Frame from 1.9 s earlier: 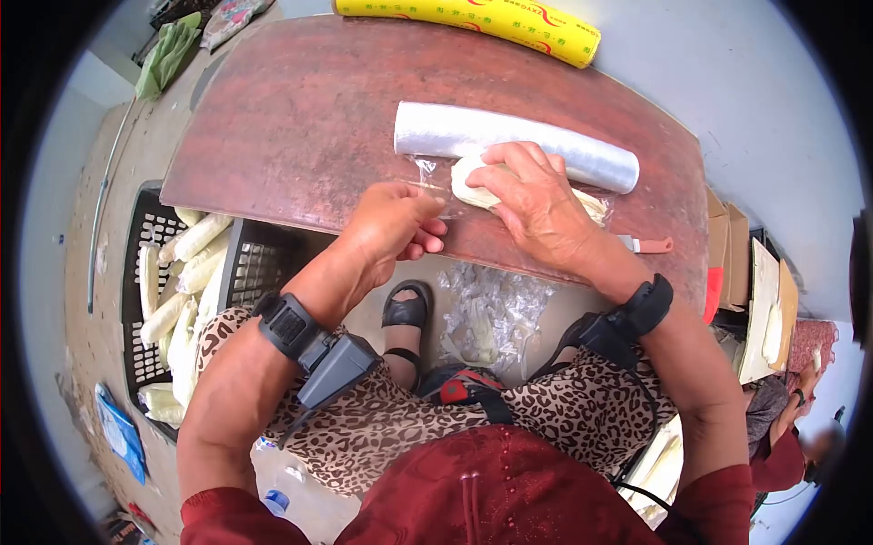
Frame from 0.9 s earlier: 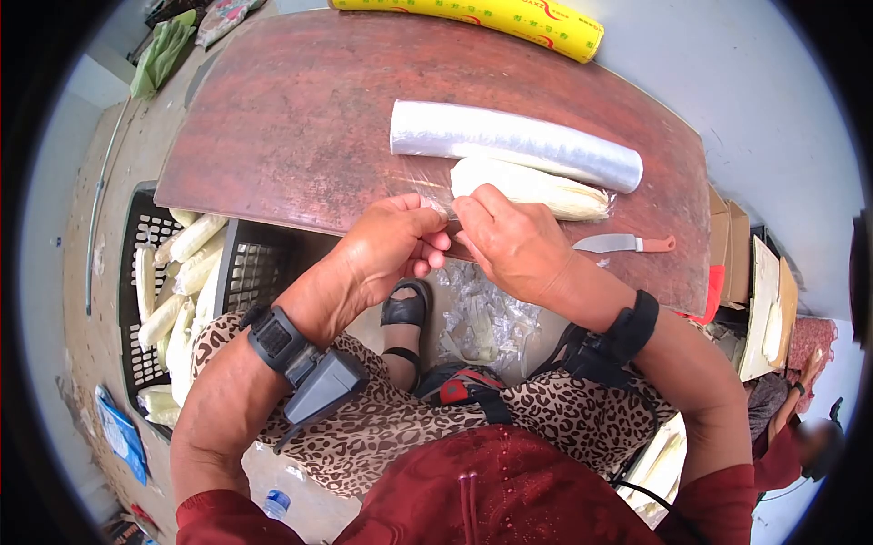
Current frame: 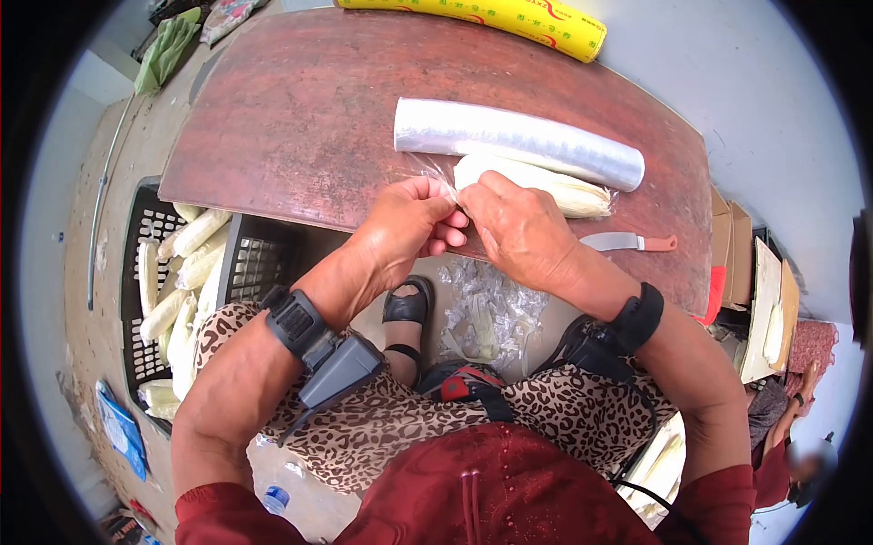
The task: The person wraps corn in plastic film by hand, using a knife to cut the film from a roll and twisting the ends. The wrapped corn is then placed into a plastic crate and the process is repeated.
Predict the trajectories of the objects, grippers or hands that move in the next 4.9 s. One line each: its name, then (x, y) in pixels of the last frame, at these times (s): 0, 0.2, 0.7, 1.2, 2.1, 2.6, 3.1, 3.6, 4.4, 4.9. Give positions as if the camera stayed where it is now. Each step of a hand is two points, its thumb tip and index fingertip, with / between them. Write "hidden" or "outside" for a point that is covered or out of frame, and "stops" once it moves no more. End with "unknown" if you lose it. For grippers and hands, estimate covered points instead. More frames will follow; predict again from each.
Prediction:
left hand: (451, 200)/(455, 205) (452, 200)/(455, 207) (450, 210)/(456, 213) (460, 204)/(468, 210) (454, 212)/(457, 218) (447, 210)/(462, 218) (446, 214)/(448, 225) (433, 236)/(436, 247) (407, 220)/(405, 229) (410, 218)/(403, 233)
right hand: (479, 220)/(477, 209) (484, 219)/(472, 205) (485, 210)/(477, 200) (483, 207)/(478, 199) (484, 205)/(477, 197) (484, 205)/(479, 199) (485, 210)/(479, 201) (461, 241)/(455, 226) (469, 246)/(470, 238) (635, 204)/(633, 195)

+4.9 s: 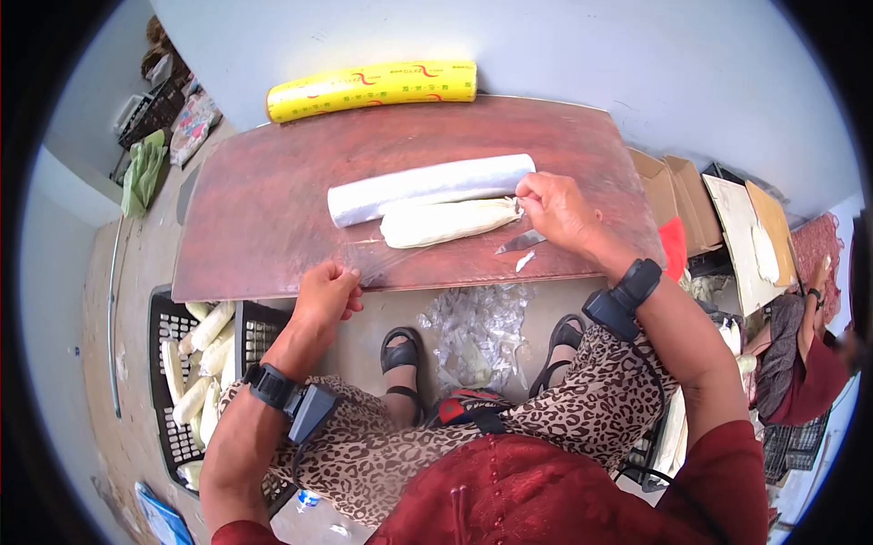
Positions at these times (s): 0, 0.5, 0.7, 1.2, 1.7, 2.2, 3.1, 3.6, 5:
pale ear of corn in husk: (447, 222) (447, 222) (447, 222) (447, 222) (447, 222) (447, 222) (447, 235) (455, 273) (435, 234)
left hand: (357, 271)/(355, 284) (360, 278)/(356, 287) (363, 275)/(360, 284) (362, 276)/(358, 285) (353, 265)/(351, 276) (354, 272)/(350, 282) (359, 285)/(355, 294) stops
right hand: (528, 198)/(523, 192) (525, 237)/(542, 220) (522, 229)/(538, 238) (521, 225)/(526, 232) (547, 243)/(548, 246) (553, 257)/(556, 256) (463, 249)/(453, 221) (484, 280)/(464, 254) (450, 253)/(442, 219)

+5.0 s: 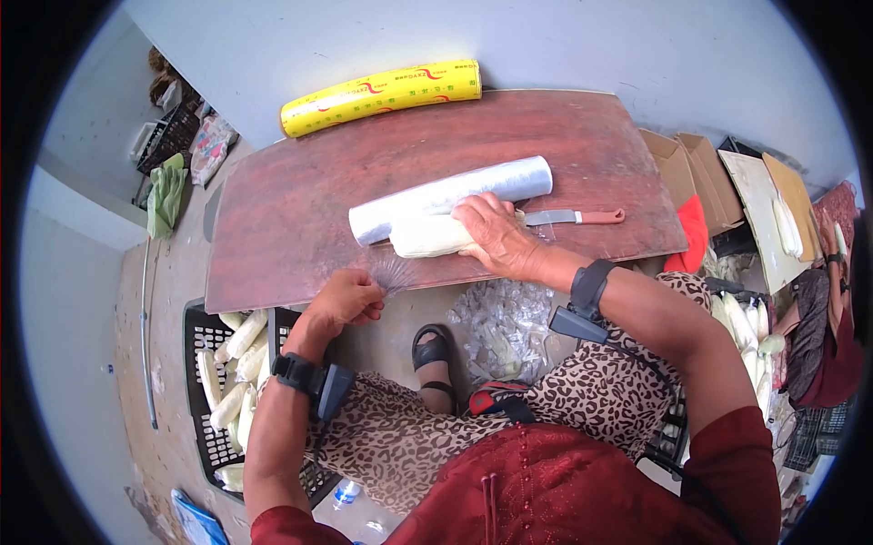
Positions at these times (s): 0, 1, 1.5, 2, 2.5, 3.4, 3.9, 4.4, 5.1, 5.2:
clear plastic film roll: (450, 195) (450, 195) (450, 195) (450, 195) (453, 198) (453, 198) (453, 198) (450, 196) (441, 177) (442, 176)
left hand: (384, 291)/(380, 298) (366, 254)/(378, 258) (332, 224)/(337, 224) (429, 266)/(425, 228) (424, 268)/(426, 227) (424, 270)/(426, 228) (424, 268)/(425, 228) (424, 269)/(425, 228) (423, 242)/(420, 215) (422, 240)/(420, 214)
right hand: (467, 250)/(456, 218) (462, 257)/(455, 225) (460, 247)/(452, 224) (463, 247)/(454, 228) (501, 205)/(510, 193) (564, 318)/(558, 302) (510, 248)/(498, 216) (457, 213)/(455, 189) (450, 185)/(443, 164) (455, 188)/(444, 159)

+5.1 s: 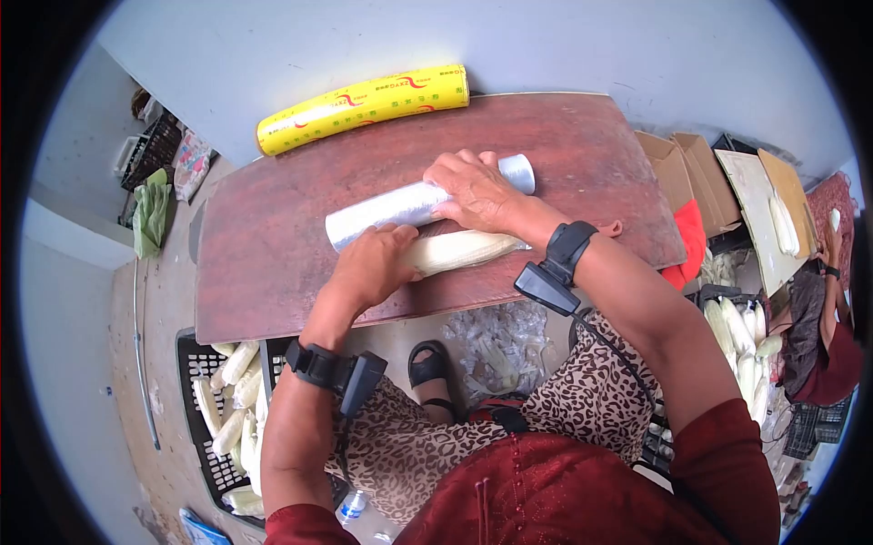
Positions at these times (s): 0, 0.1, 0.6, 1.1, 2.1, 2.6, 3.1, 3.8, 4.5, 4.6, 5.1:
left hand: (414, 273)/(409, 243) (413, 270)/(409, 242) (412, 278)/(412, 252) (411, 269)/(414, 242) (408, 249)/(410, 247) (384, 247)/(380, 250) (454, 296)/(447, 250) (449, 287)/(434, 247) (441, 290)/(434, 250) stops
right hand: (440, 209)/(432, 186) (445, 212)/(432, 180) (452, 226)/(445, 188) (450, 189)/(454, 185) (471, 275)/(463, 245) (471, 277)/(464, 252) (471, 273)/(463, 252) (522, 275)/(514, 238) (557, 252)/(559, 249) (565, 237)/(565, 236) (518, 261)/(519, 254)

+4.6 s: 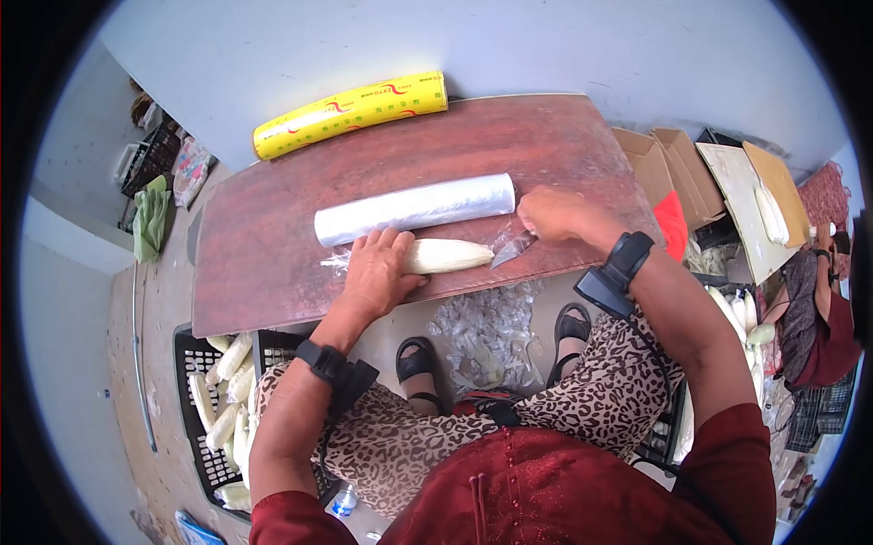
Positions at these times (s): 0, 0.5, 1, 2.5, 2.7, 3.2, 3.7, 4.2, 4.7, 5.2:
pale ear of corn in husk: (427, 255) (427, 256) (425, 258) (418, 255) (417, 254) (418, 257) (420, 252) (416, 248) (409, 260) (407, 266)
clear plastic film roll: (415, 206) (415, 206) (415, 206) (415, 206) (415, 206) (415, 206) (402, 199) (399, 178) stops
left hand: (418, 279)/(410, 240) (419, 280)/(409, 240) (420, 254)/(407, 240) (323, 252)/(320, 250) (308, 230)/(304, 229) (427, 286)/(419, 240) (424, 277)/(418, 237) (416, 275)/(413, 231) (401, 282)/(399, 244) (394, 288)/(398, 250)
right hand: (537, 226)/(538, 225) (491, 249)/(492, 243) (498, 238)/(499, 241) (439, 277)/(423, 243) (437, 274)/(423, 242) (443, 274)/(427, 250) (422, 216)/(414, 202) (427, 192)/(406, 168) (438, 185)/(439, 157) (442, 188)/(440, 156)

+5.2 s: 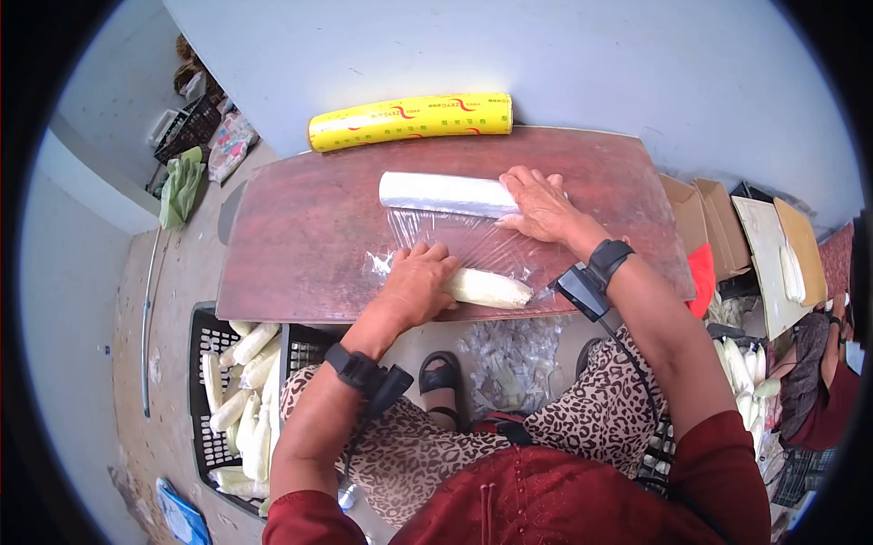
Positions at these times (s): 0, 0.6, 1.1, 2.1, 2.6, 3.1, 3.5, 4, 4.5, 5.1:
left hand: (447, 305)/(456, 267) (451, 313)/(456, 269) (451, 313)/(454, 272) (449, 316)/(454, 273) (449, 315)/(454, 274) (448, 313)/(454, 272) (429, 309)/(429, 268) (370, 285)/(369, 253) (468, 316)/(469, 277) (474, 312)/(471, 275)
right hand: (504, 213)/(506, 182) (509, 201)/(510, 171) (531, 198)/(518, 178) (524, 292)/(524, 291) (550, 311)/(537, 309) (491, 322)/(501, 290) (493, 319)/(510, 294) (495, 318)/(512, 292) (498, 317)/(513, 288) (579, 305)/(570, 287)

